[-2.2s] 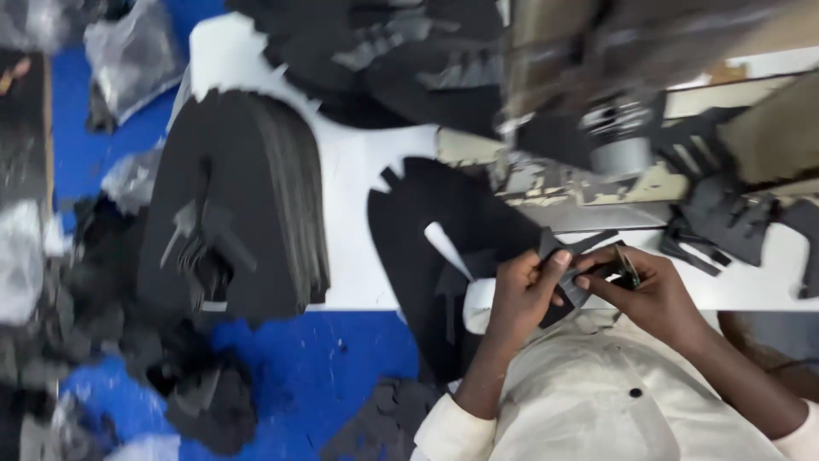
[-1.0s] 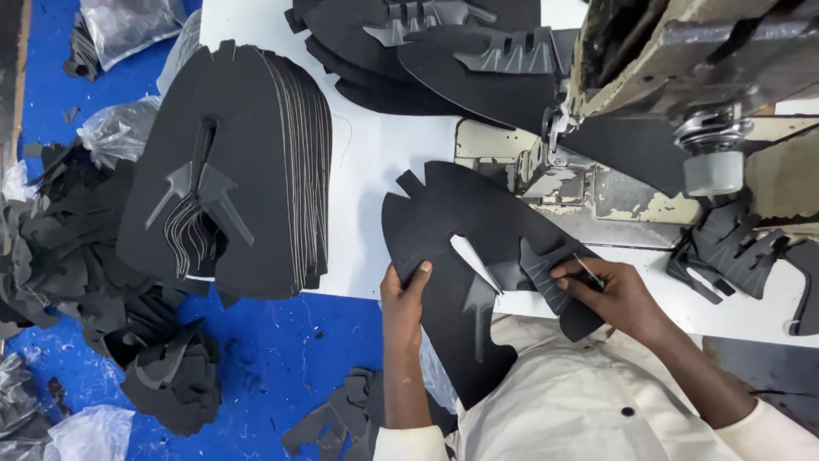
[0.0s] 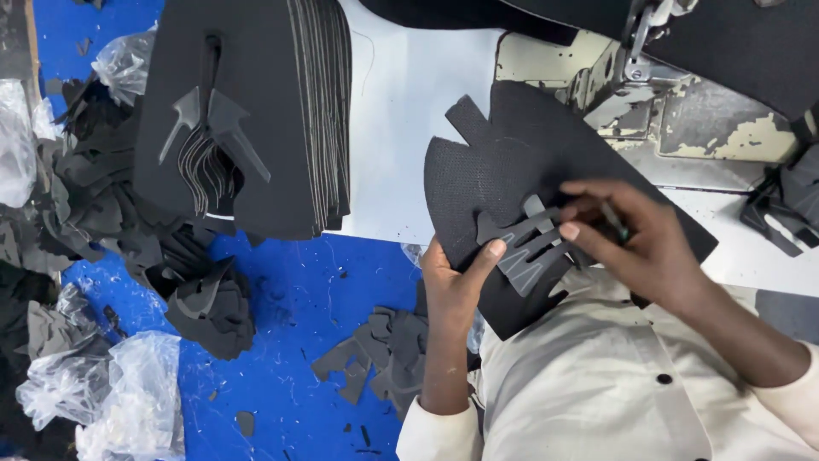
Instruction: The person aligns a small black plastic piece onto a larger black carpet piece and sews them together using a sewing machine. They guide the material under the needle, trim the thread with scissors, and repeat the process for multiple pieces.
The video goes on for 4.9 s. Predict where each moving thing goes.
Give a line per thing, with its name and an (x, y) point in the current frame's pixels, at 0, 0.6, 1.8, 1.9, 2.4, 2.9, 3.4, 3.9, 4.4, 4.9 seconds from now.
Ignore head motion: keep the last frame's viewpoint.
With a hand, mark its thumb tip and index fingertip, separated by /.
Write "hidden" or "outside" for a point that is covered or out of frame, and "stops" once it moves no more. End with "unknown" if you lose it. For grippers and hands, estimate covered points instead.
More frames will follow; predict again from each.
large black fabric shoe panel: (537, 192) (543, 190) (537, 197) (539, 196) (542, 199) (543, 199) (540, 183) (547, 176) (574, 279) (599, 203)
small gray slotted plastic piece: (522, 243) (526, 249) (525, 253) (524, 252) (527, 255) (523, 255) (523, 260) (523, 266) (520, 360) (543, 200)
metal thread snips: (612, 220) (585, 211) (584, 212) (584, 215) (582, 211) (577, 222) (594, 217) (601, 232) (736, 255) (752, 153)
left hand: (498, 243)/(483, 225) (501, 244)/(489, 229) (497, 248)/(485, 236) (499, 249)/(486, 236) (504, 250)/(491, 233) (497, 243)/(484, 225) (485, 229)/(478, 219) (485, 230)/(476, 224) (518, 297)/(529, 236) (570, 145)/(579, 129)
right hand: (566, 240)/(564, 195) (540, 232)/(541, 180) (554, 225)/(542, 174) (553, 231)/(544, 174) (538, 237)/(542, 174) (532, 234)/(540, 180) (537, 232)/(551, 177) (539, 235)/(562, 182) (641, 274)/(729, 162) (674, 153)/(693, 101)

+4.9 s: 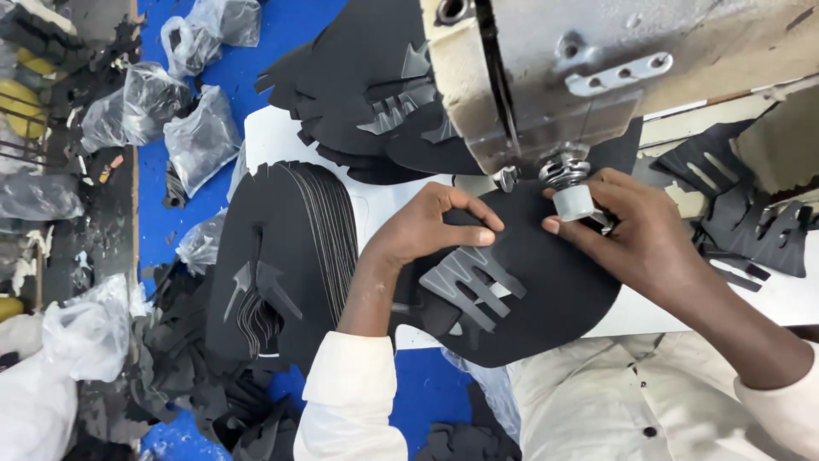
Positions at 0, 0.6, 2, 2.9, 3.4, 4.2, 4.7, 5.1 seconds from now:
large black fabric shoe panel: (525, 275) (539, 264) (533, 258) (539, 243) (539, 243) (565, 270) (561, 277) (568, 270)
small gray slotted plastic piece: (471, 282) (504, 257) (529, 230) (539, 220) (539, 220) (547, 247) (525, 232) (530, 219)
metal thread snips: (604, 220) hidden hidden (505, 107) hidden hidden (585, 228) (590, 206)
black shoe panel with sewn overlay: (442, 141) (442, 141) (442, 141) (414, 115) (421, 22) (369, 110) stops
left hand: (489, 240)/(497, 227) (492, 217)/(490, 206) (496, 196)/(464, 158) (457, 92)/(460, 86) (416, 21)/(437, 25) (514, 269)/(529, 233) (518, 244)/(516, 225) (523, 240)/(523, 218)
right hand: (553, 231)/(553, 196) (561, 161)/(556, 133) (614, 217)/(614, 208) (547, 123)/(529, 106) (558, 122)/(549, 92) (602, 229)/(590, 197) (559, 244)/(555, 232) (570, 229)/(568, 194)

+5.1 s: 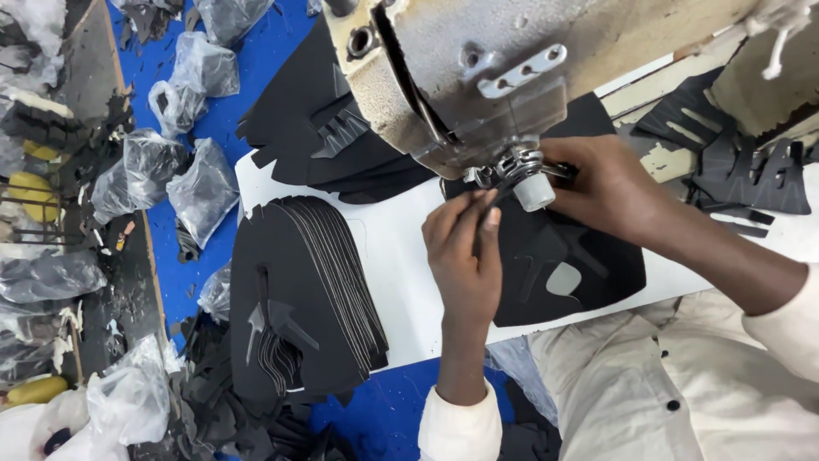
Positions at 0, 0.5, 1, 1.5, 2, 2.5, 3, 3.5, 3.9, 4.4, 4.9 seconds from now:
large black fabric shoe panel: (550, 237) (545, 240) (548, 241) (545, 241) (547, 243) (548, 244) (543, 241) (520, 245) (513, 247) (495, 253) (486, 237)
small gray slotted plastic piece: (502, 195) (495, 200) (505, 215) (505, 220) (511, 224) (518, 231) (522, 229) (517, 218) (505, 224) (478, 229) (453, 215)
metal thread snips: (558, 169) (556, 180) (565, 177) (557, 175) (570, 178) (571, 180) (576, 158) (548, 173) (525, 186) (538, 221) (512, 237)
left hand: (496, 216)/(492, 195) (488, 214)/(486, 196) (496, 229)/(494, 196) (488, 235)/(494, 193) (484, 245)/(496, 190) (472, 237)/(501, 195) (473, 235)/(504, 194) (479, 238)/(495, 195) (477, 204)/(450, 186) (461, 206)/(451, 173) (461, 183)/(470, 145)
right hand: (544, 196)/(534, 162) (544, 202)/(536, 161) (549, 198)/(540, 160) (550, 196)/(534, 155) (562, 193)/(544, 163) (554, 193)/(537, 173) (573, 174)/(554, 155) (512, 189)/(514, 167) (520, 199)/(502, 179) (552, 219)/(482, 203) (530, 239)/(474, 206)

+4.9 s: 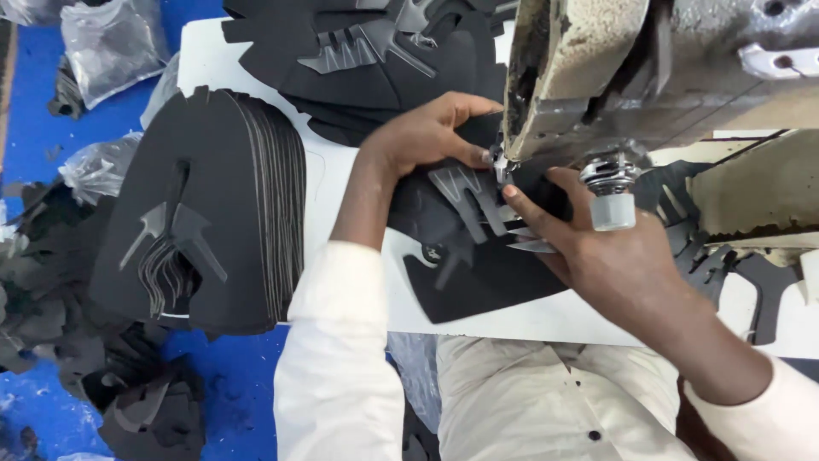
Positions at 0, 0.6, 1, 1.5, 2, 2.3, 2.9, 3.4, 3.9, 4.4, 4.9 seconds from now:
large black fabric shoe panel: (493, 230) (469, 216) (469, 214) (508, 222) (514, 233) (514, 232) (508, 233) (514, 200) (507, 203) (528, 228) (560, 246)
small gray slotted plastic piece: (470, 195) (470, 178) (468, 177) (503, 205) (504, 207) (504, 205) (500, 205) (509, 181) (507, 176) (516, 189) (533, 200)
metal thread snips: (531, 241) (521, 243) (522, 241) (556, 218) (538, 217) (537, 216) (539, 214) (558, 225) (539, 233) (553, 235) (572, 203)
left hand: (492, 165)/(515, 129) (496, 157)/(524, 134) (492, 155)/(522, 130) (496, 173)/(482, 137) (496, 169)/(481, 136) (498, 165)/(481, 133) (490, 173)/(480, 138) (495, 188)/(483, 178) (482, 166)/(476, 151) (479, 158)/(458, 113) (531, 194)/(529, 176)
right hand: (544, 250)/(508, 194) (535, 259)/(504, 192) (534, 246)/(505, 189) (570, 213)/(534, 169) (579, 240)/(571, 204) (579, 245)/(583, 220) (586, 235)/(591, 217) (576, 227)/(539, 175) (563, 235)/(532, 177) (577, 236)/(564, 187) (586, 198)/(587, 160)

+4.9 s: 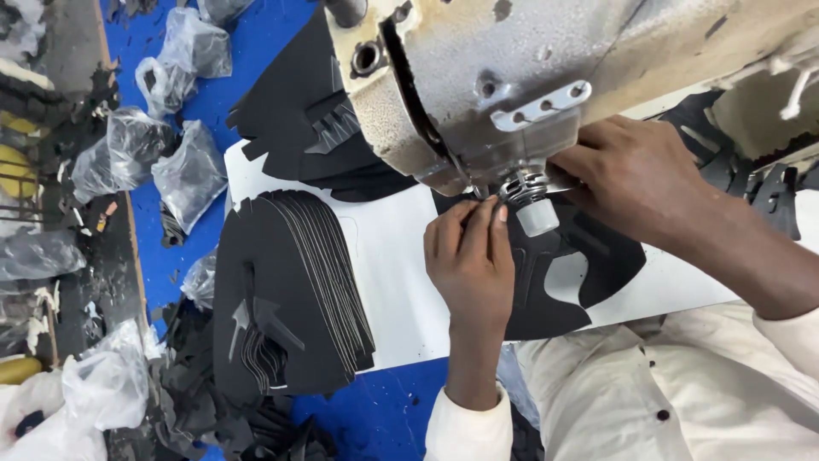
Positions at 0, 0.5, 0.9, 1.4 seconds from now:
metal thread snips: (553, 203) (561, 164) (550, 169) (550, 163)
right hand: (566, 192)/(550, 158) (539, 193)/(541, 167) (532, 191)/(523, 153) (530, 185)/(526, 152)

